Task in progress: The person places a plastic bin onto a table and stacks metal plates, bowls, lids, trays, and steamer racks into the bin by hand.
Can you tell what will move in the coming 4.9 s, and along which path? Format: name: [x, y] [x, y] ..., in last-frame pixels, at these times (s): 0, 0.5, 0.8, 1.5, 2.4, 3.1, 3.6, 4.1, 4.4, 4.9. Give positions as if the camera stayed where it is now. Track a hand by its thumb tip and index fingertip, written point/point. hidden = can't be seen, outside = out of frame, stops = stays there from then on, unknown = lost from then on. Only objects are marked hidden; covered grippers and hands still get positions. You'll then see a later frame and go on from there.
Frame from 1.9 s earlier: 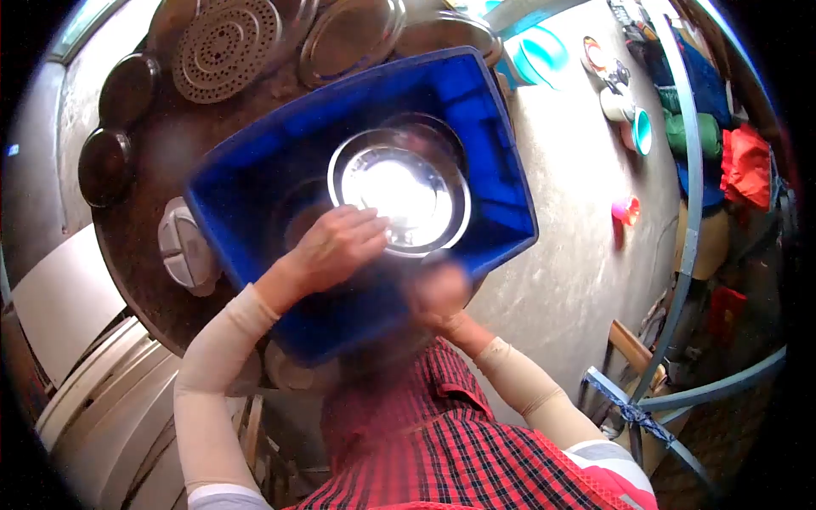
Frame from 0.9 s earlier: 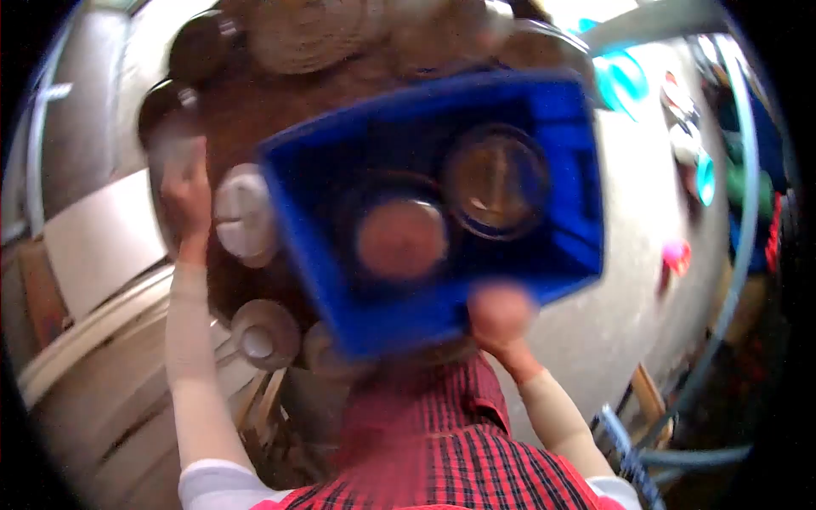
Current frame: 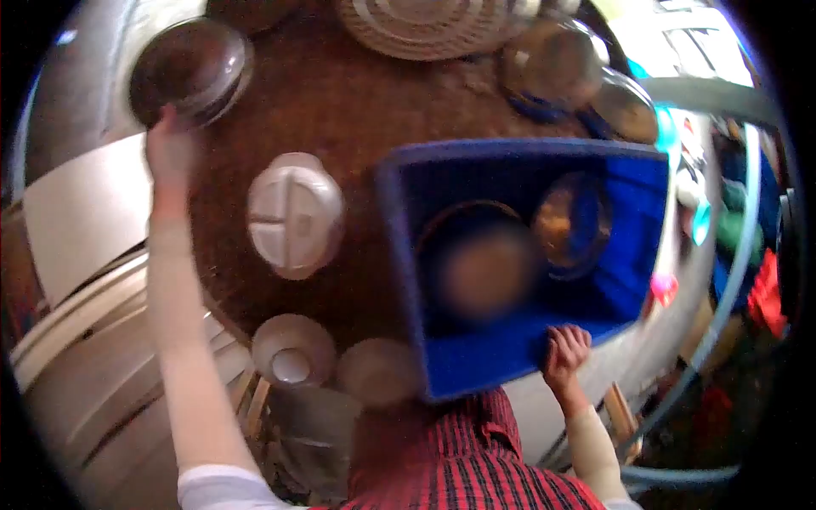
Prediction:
round steel plate: [191, 73] [591, 269] [575, 226] [575, 228] [575, 228] hidden hidden hidden hidden hidden
round steel plate: [252, 10] [252, 10] [252, 10] [252, 10] [248, 10] [574, 228] [566, 216] stops
stack of steel bowls: [482, 265] [482, 265] [482, 265] [482, 265] [482, 265] [482, 265] [482, 265] [470, 260] [460, 253] [503, 280]
left hand: [182, 122]/[176, 108] [559, 328]/[563, 318] [544, 270]/[546, 260] [213, 72]/[203, 69] [179, 73]/[181, 52] [549, 279]/[547, 272] [513, 381]/[511, 369] [413, 282]/[416, 272] [409, 275]/[422, 260] [502, 355]/[496, 355]
right hand: [554, 341]/[553, 331] [544, 338]/[549, 339] [552, 338]/[559, 329] [549, 345]/[549, 333] [550, 343]/[552, 334] [548, 353]/[557, 348] [555, 275]/[557, 252] [498, 214]/[495, 203] [468, 185]/[473, 180] [518, 180]/[495, 190]

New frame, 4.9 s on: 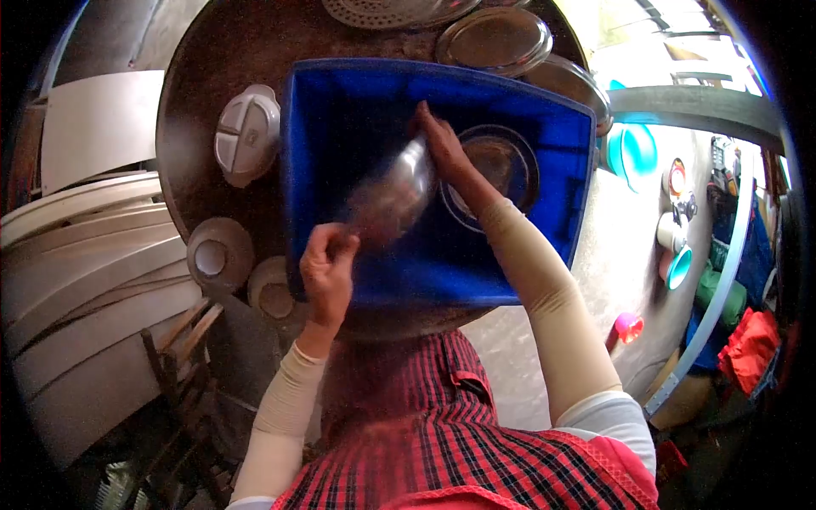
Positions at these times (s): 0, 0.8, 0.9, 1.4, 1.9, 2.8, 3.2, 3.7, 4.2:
white ceramic bowl: [278, 292] [278, 292] [278, 292] [282, 292] [284, 294] [343, 255] [379, 204] [377, 193] [366, 180]
left hand: [354, 236]/[349, 236] [348, 323]/[349, 318] [330, 330]/[328, 324] [247, 296]/[242, 301] [256, 310]/[264, 305] [348, 331]/[350, 320] [206, 299]/[205, 296] [183, 247]/[183, 243] [195, 232]/[192, 227]
right hand: [418, 111]/[406, 127] [415, 162]/[419, 152] [419, 164]/[421, 152] [373, 296]/[358, 293] [332, 342]/[322, 331] [387, 294]/[400, 243] [406, 220]/[411, 188] [410, 221]/[427, 215] [415, 253]/[419, 247]

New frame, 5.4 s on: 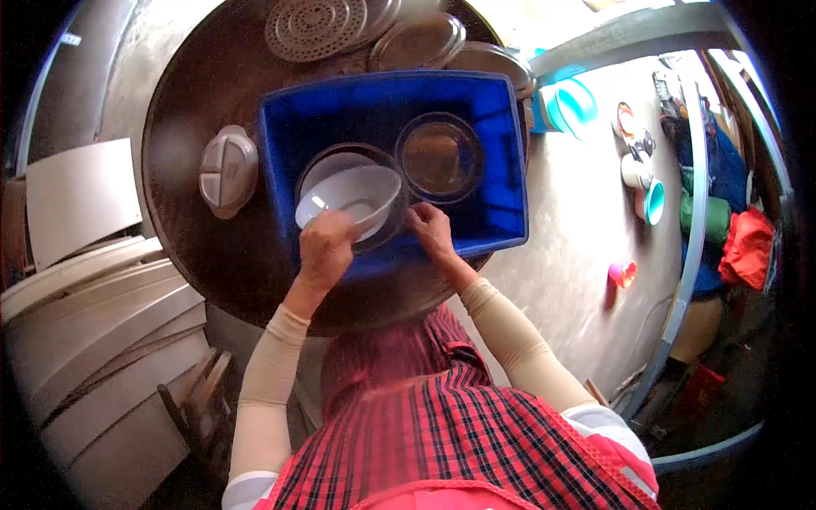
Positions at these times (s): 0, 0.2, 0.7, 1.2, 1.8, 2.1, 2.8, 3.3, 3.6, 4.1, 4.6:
stack of steel bowls: [352, 191] [352, 191] [353, 197] [372, 196] [370, 201] [372, 200] [370, 197] [373, 191] [380, 193] [368, 198] [352, 203]
white ceramic bowl: [348, 205] [353, 193] [350, 194] [351, 195] [358, 191] [361, 190] [363, 191] [364, 191] [361, 193] [365, 199] [356, 206]
left hand: [350, 229]/[350, 232] [360, 234]/[364, 234] [364, 240]/[364, 222] [392, 243]/[378, 213] [394, 241]/[379, 219] [394, 237]/[378, 218] [391, 228]/[378, 218] [397, 230]/[381, 215] [378, 221]/[366, 198] [343, 177]/[344, 147] [314, 149]/[318, 166]
right hand: [407, 210]/[413, 208] [406, 207]/[415, 202] [399, 200]/[404, 201] [403, 202]/[408, 203] [402, 203]/[398, 207] [402, 199]/[397, 203] [398, 196]/[393, 200] [396, 198]/[401, 199] [404, 202]/[413, 198] [408, 203]/[415, 183] [386, 202]/[387, 196]

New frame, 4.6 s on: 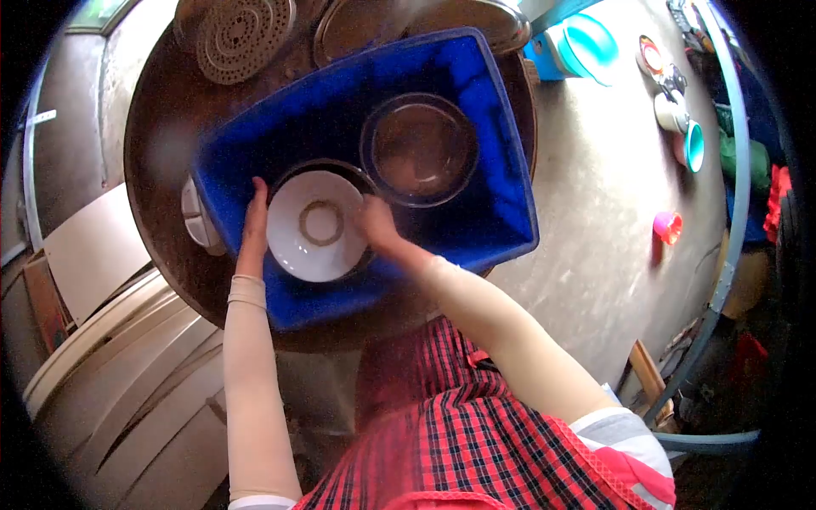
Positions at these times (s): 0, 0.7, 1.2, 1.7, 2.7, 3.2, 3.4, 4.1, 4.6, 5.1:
stack of steel bowls: [325, 214] [310, 226] [313, 279] [619, 302] [738, 168] [731, 118] [733, 112] hidden hidden [743, 108]
white ceramic bowl: [319, 226] [414, 152] [433, 144] stops
left hand: [254, 178]/[275, 186] [260, 220]/[254, 209] [268, 307]/[258, 286] [568, 300]/[561, 275] [711, 120]/[709, 127] [701, 83]/[699, 87] [705, 79]/[703, 84] [735, 89]/[730, 91] [746, 92]/[737, 85] [695, 62]/[697, 74]
right hand: [353, 212]/[356, 203] [441, 176]/[441, 165] [485, 292]/[462, 231] [655, 337]/[667, 273] [764, 183]/[755, 155] [758, 122]/[747, 99] unknown

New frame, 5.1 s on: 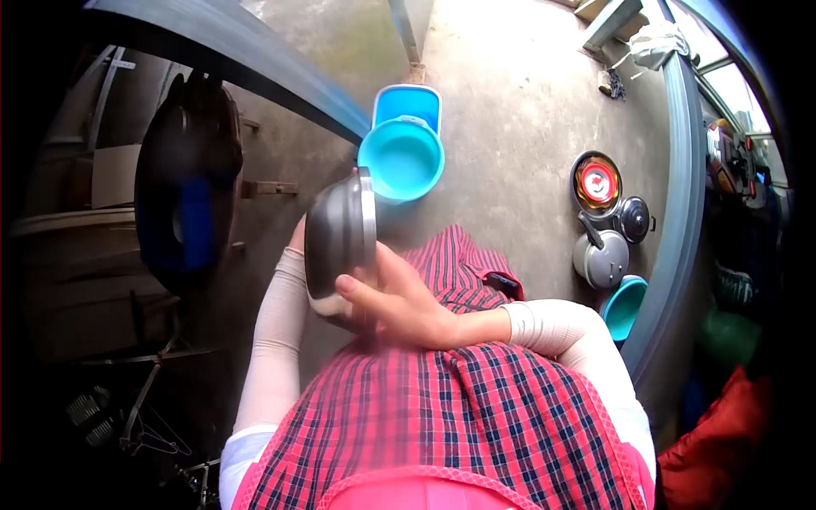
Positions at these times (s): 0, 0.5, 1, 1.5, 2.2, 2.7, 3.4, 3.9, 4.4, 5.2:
stack of steel bowls: [342, 250] [348, 253] [355, 258] [361, 260] [362, 262] [362, 262] [364, 260] [368, 260] [370, 261] [377, 263]
left hand: [339, 183]/[361, 198] [348, 182]/[377, 176] [352, 198]/[383, 199] [371, 221]/[386, 204] [371, 226]/[388, 212] [367, 225]/[382, 208] [368, 238]/[376, 218] [360, 227]/[376, 217] [383, 237]/[390, 215] [364, 234]/[376, 221]
right hand: [341, 278]/[340, 258] [374, 277]/[351, 269] [392, 266]/[365, 258] [393, 265]/[373, 252] [393, 267]/[378, 246] [395, 262]/[386, 231] [398, 264]/[382, 236] [403, 261]/[383, 234] [402, 264]/[384, 238] [412, 270]/[397, 244]

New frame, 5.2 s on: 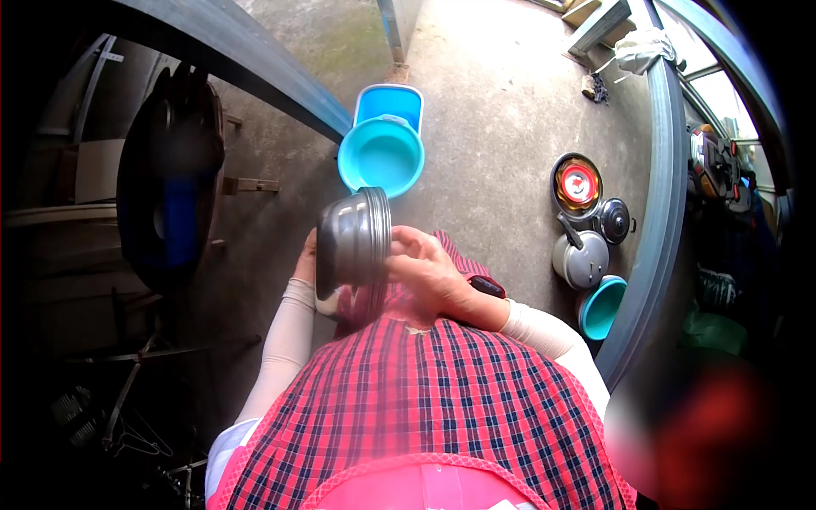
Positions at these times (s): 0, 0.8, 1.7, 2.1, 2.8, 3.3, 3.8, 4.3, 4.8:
stack of steel bowls: [353, 256] [355, 259] [354, 273] [306, 298] [185, 338] [140, 306] [130, 248] [142, 226] [147, 228]
left hand: [342, 228]/[353, 216] [342, 233]/[354, 226] [338, 244]/[351, 242] [278, 274]/[291, 269] [186, 347]/[189, 334] [155, 344]/[154, 332] [129, 268]/[135, 261] [142, 237]/[145, 231] [157, 246]/[156, 241]
right hand: [387, 262]/[373, 237] [385, 262]/[376, 239] [383, 280]/[371, 253] [315, 301]/[315, 279] [180, 358]/[175, 348] [155, 326]/[149, 323] [120, 263]/[114, 257] [158, 276]/[157, 271] [156, 282]/[154, 270]

